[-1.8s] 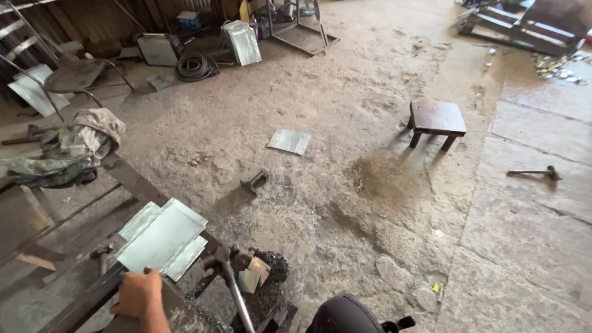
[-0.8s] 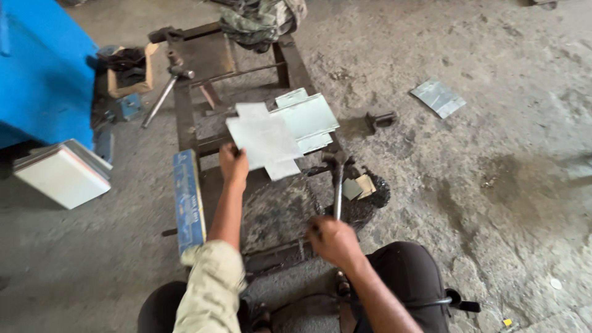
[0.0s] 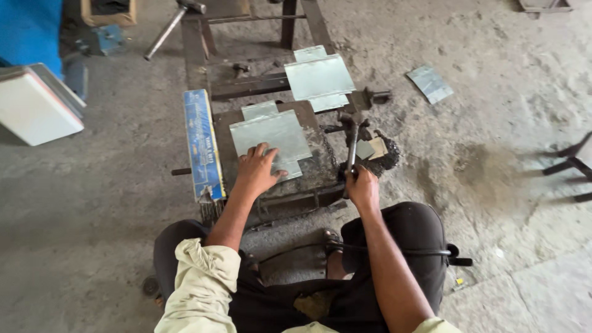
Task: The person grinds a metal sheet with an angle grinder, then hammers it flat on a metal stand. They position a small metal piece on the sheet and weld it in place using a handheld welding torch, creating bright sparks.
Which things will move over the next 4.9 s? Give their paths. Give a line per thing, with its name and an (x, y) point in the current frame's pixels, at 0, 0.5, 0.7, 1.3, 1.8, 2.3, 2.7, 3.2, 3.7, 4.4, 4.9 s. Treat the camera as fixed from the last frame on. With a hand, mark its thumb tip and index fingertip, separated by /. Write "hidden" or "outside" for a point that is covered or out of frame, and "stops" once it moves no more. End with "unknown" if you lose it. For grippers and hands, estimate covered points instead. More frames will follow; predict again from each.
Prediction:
ball-peen hammer: (352, 148) (357, 152) (357, 152) (354, 148) (346, 152) (320, 167) (320, 168) (326, 160) (330, 162) (326, 168) (322, 177)
left hand: (284, 174)/(275, 151) (280, 174)/(275, 150) (279, 173)/(275, 151) (283, 178)/(275, 149) (285, 177)/(278, 140) stops
right hand: (351, 170)/(355, 167) (365, 158)/(365, 140) (369, 150)/(379, 132) (350, 149)/(364, 142) (340, 159)/(341, 150) (314, 175)/(320, 154) (315, 172)/(321, 153) (323, 167)/(329, 148) (327, 164)/(333, 149) (322, 175)/(327, 161) (319, 182)/(325, 165)

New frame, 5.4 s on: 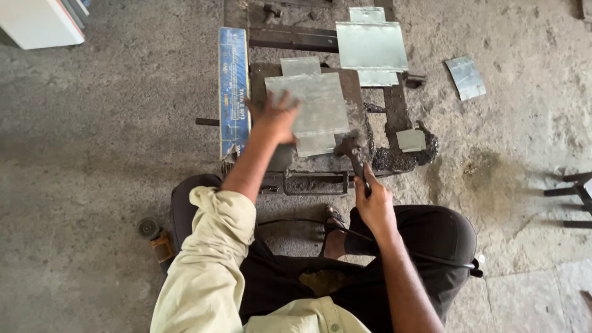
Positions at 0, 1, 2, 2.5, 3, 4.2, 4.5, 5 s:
cross-shaped metal sheet: (307, 106) (300, 87) (307, 104) (312, 109) (298, 105) (299, 111) stops
ball-peen hammer: (362, 173) (363, 186) (358, 186) (359, 188) (357, 184) (360, 157) (354, 163) (351, 169)
left hand: (300, 146)/(297, 96) (285, 94)/(253, 66) (309, 129)/(287, 84) (293, 112)/(264, 71) (273, 100)/(240, 71) (291, 125)/(261, 75) stops
right hand: (358, 180)/(366, 164) (357, 191)/(368, 175) (355, 190)/(365, 176) (355, 192)/(365, 174) (354, 190)/(365, 172) (359, 157)/(365, 140) (354, 167)/(358, 150) (352, 172)/(358, 154)

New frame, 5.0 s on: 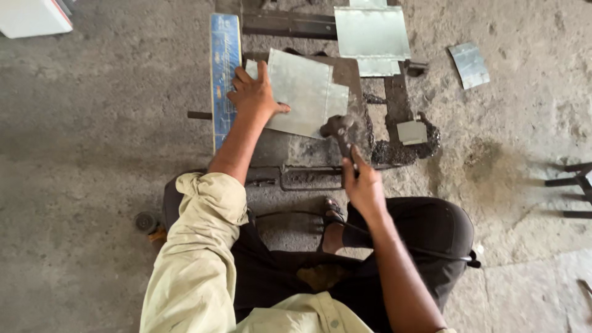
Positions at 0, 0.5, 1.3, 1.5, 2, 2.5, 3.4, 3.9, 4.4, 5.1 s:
cross-shaped metal sheet: (298, 93) (293, 96) (293, 93) (293, 88) (325, 107) (332, 92) (329, 88) stops
ball-peen hammer: (349, 157) (363, 151) (364, 143) (349, 149) (375, 178) (371, 174) (387, 161) (355, 154) (370, 156) (371, 158)
left hand: (288, 110)/(259, 59) (284, 112)/(256, 63) (283, 107)/(253, 58) (284, 107)/(250, 57) (291, 107)/(274, 93) (299, 112)/(281, 93) (317, 135)/(306, 83) stops
right hand: (350, 160)/(357, 142) (354, 148)/(365, 131) (361, 144)/(369, 127) (349, 155)/(356, 137) (373, 177)/(375, 163) (367, 176)/(375, 162) (376, 163)/(393, 141) (361, 156)/(370, 135) (361, 160)/(369, 141) (371, 166)/(379, 153)

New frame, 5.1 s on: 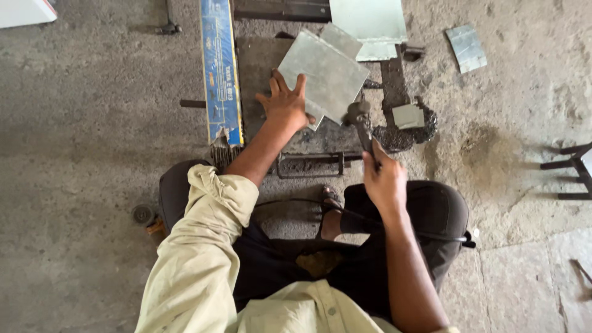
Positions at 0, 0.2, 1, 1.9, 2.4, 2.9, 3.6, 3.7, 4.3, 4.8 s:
cross-shaped metal sheet: (322, 77) (325, 78) (324, 72) (318, 75) (318, 73) (323, 77) (300, 68) (287, 62) (302, 76) (304, 76)
ball-peen hammer: (368, 146) (368, 154) (380, 137) (354, 147) (343, 156) (355, 170) (353, 183) (354, 184) (341, 172) (333, 166)
left hand: (315, 123)/(302, 75) (316, 122)/(301, 73) (305, 120)/(298, 74) (306, 118)/(296, 72) (306, 119)/(296, 73) (291, 89)/(289, 60) (300, 76)/(278, 3) (286, 68)/outside (296, 76)/(272, 25) (300, 70)/(290, 37)
right hand: (369, 155)/(377, 141) (366, 156)/(374, 141) (372, 145)/(377, 130) (350, 152)/(357, 138) (342, 162)/(350, 147) (354, 181)/(362, 168) (351, 192)/(358, 175) (353, 192)/(361, 175) (338, 182)/(345, 169) (331, 170)/(347, 153)

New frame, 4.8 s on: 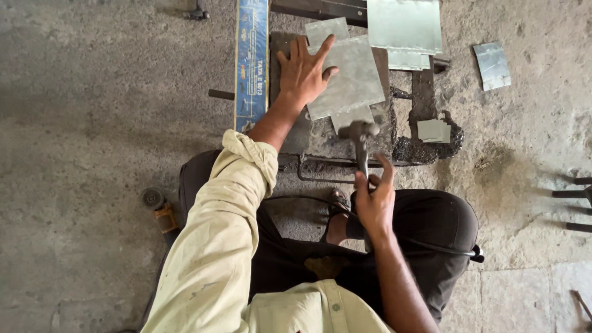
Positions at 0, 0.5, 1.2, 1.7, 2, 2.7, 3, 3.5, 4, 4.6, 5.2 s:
cross-shaped metal sheet: (339, 77) (338, 70) (342, 70) (340, 74) (340, 72) (341, 68) (338, 68) (339, 72) (333, 71) (322, 90) (320, 82)
ball-peen hammer: (363, 168) (375, 136) (355, 142) (351, 140) (351, 140) (357, 136) (357, 144) (359, 160) (374, 168) (410, 124) (400, 131)
small square metal piece: (430, 130) (430, 130) (430, 130) (430, 130) (430, 130) (430, 130) (430, 130) (430, 130) (430, 130) (424, 133) (418, 136)
left hand: (336, 70)/(330, 36) (335, 66)/(327, 34) (336, 63)/(325, 31) (336, 64)/(323, 33) (336, 63)/(322, 33) (336, 63)/(321, 32) (334, 63)/(319, 32) (334, 67)/(318, 37) (329, 66)/(315, 30) (320, 84)/(331, 47) (339, 110)/(346, 67)
right hand: (361, 172)/(378, 156) (365, 141)/(374, 132) (349, 146)/(355, 135) (347, 147)/(354, 135) (348, 146)/(355, 133) (359, 145)/(364, 132) (359, 155)/(365, 139) (357, 169)/(366, 153) (371, 175)/(381, 161) (412, 118)/(430, 103) (415, 134)/(424, 127)

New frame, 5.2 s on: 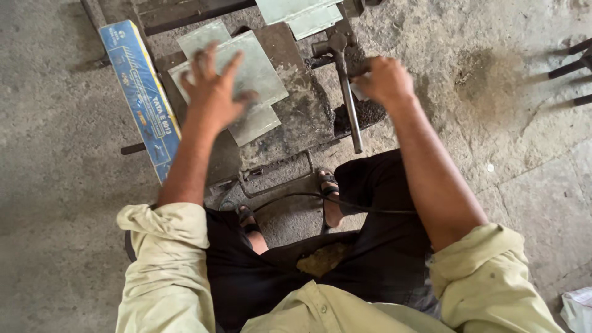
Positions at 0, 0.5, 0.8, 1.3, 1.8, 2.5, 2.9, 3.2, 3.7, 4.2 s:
small square metal piece: (360, 89) (372, 85) (367, 84) (302, 107) (264, 123) (267, 117) (269, 114) (267, 112) (268, 108) (272, 106)
left hand: (257, 103)/(241, 56) (277, 125)/(255, 84) (269, 124)/(257, 94) (263, 132)/(253, 96) (264, 135)/(250, 96) (260, 134)/(254, 103) (262, 133)/(259, 108) (262, 135)/(259, 109) (253, 133)/(269, 117) (256, 142)/(263, 120)
right hand: (354, 88)/(363, 75) (373, 103)/(364, 71) (373, 98)/(363, 70) (317, 117)/(312, 87) (283, 136)/(280, 112) (283, 125)/(283, 116) (285, 125)/(284, 117) stops

